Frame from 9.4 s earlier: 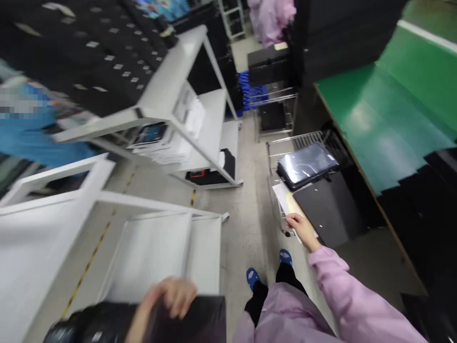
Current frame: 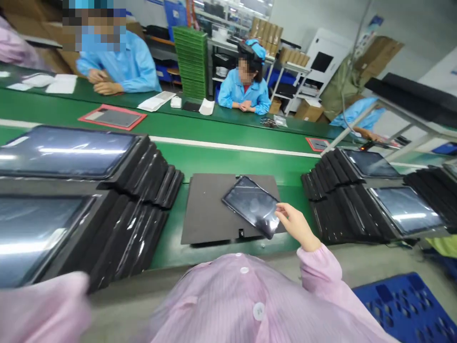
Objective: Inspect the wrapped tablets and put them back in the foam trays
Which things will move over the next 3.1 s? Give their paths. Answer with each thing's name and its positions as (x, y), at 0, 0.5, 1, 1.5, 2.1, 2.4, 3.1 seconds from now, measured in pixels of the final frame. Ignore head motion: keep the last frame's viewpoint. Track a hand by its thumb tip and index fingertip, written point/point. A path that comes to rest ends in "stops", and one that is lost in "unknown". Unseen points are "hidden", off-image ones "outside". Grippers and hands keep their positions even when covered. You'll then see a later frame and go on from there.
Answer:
grey-backed tablet with white label: (252, 205) (251, 205) (253, 202) (263, 194) (269, 201) (269, 200) (274, 203)
clear plastic protective film: (252, 205) (251, 205) (253, 202) (263, 192) (269, 196) (266, 195) (269, 202)
right hand: (276, 213)/(275, 208) (269, 206)/(271, 197) (271, 204)/(276, 206) (272, 201)/(269, 203) (280, 202)/(272, 200) (280, 200)/(270, 201) (285, 164)/(276, 154)

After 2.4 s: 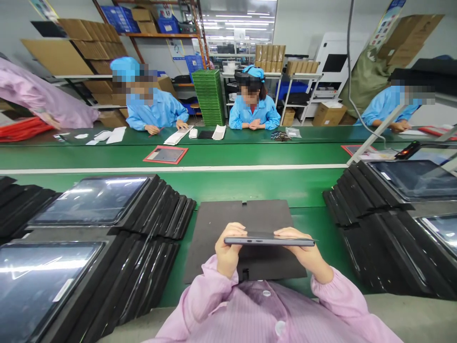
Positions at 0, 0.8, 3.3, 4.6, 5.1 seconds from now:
grey-backed tablet with white label: (269, 241) (273, 249) (264, 221) (256, 224) (263, 229)
clear plastic protective film: (266, 235) (267, 248) (261, 221) (256, 224) (263, 229)
left hand: (239, 239)/(239, 238) (262, 207)/(269, 219) (257, 220)/(263, 225) unknown
right hand: (283, 242)/(274, 240) (275, 205)/(268, 190) (278, 257)/(271, 214) (298, 234)/(288, 219) (301, 243)/(292, 229)

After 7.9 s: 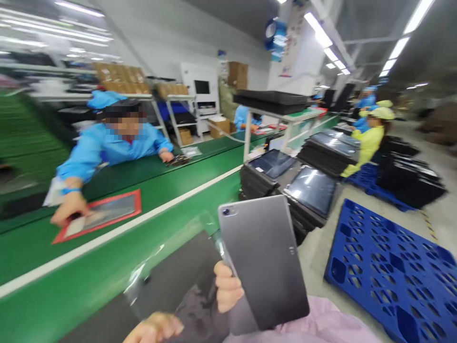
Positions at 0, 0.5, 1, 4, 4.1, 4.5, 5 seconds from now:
grey-backed tablet with white label: (264, 262) (256, 270) (221, 287) (203, 284) stops
clear plastic protective film: (179, 281) (190, 293) (201, 304) (203, 284) stops
right hand: (234, 261)/(230, 281) (231, 266)/(223, 297) (210, 250)/(211, 264) outside unknown

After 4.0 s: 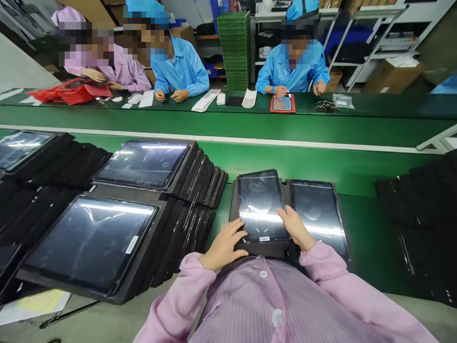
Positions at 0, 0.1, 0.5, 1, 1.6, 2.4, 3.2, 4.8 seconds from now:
black-screened tablet with white label: (261, 206) (262, 206) (261, 205) (258, 207) (258, 207) (260, 210) (264, 225) (289, 241)
clear plastic protective film: (261, 206) (262, 205) (261, 205) (232, 192) (255, 203) (260, 210) (263, 219) (281, 240)
left hand: (248, 248)/(249, 237) (248, 249)/(250, 240) (247, 233)/(249, 239) (210, 208)/(208, 214) (234, 244)/(245, 241) (250, 223)/(253, 217) (244, 237)/(248, 224) unknown

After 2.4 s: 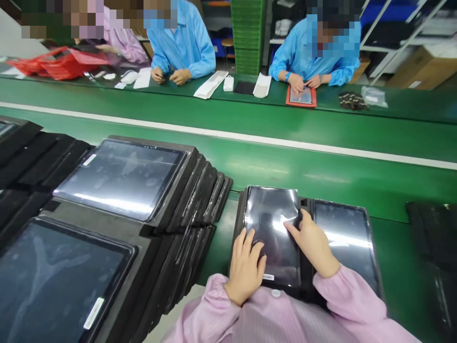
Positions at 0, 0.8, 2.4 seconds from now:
black-screened tablet with white label: (271, 235) (300, 322) outside
clear plastic protective film: (271, 235) (300, 314) hidden
left hand: (259, 254)/(263, 246) outside/(271, 308) unknown
right hand: (287, 220)/(295, 213) outside/(336, 313) unknown

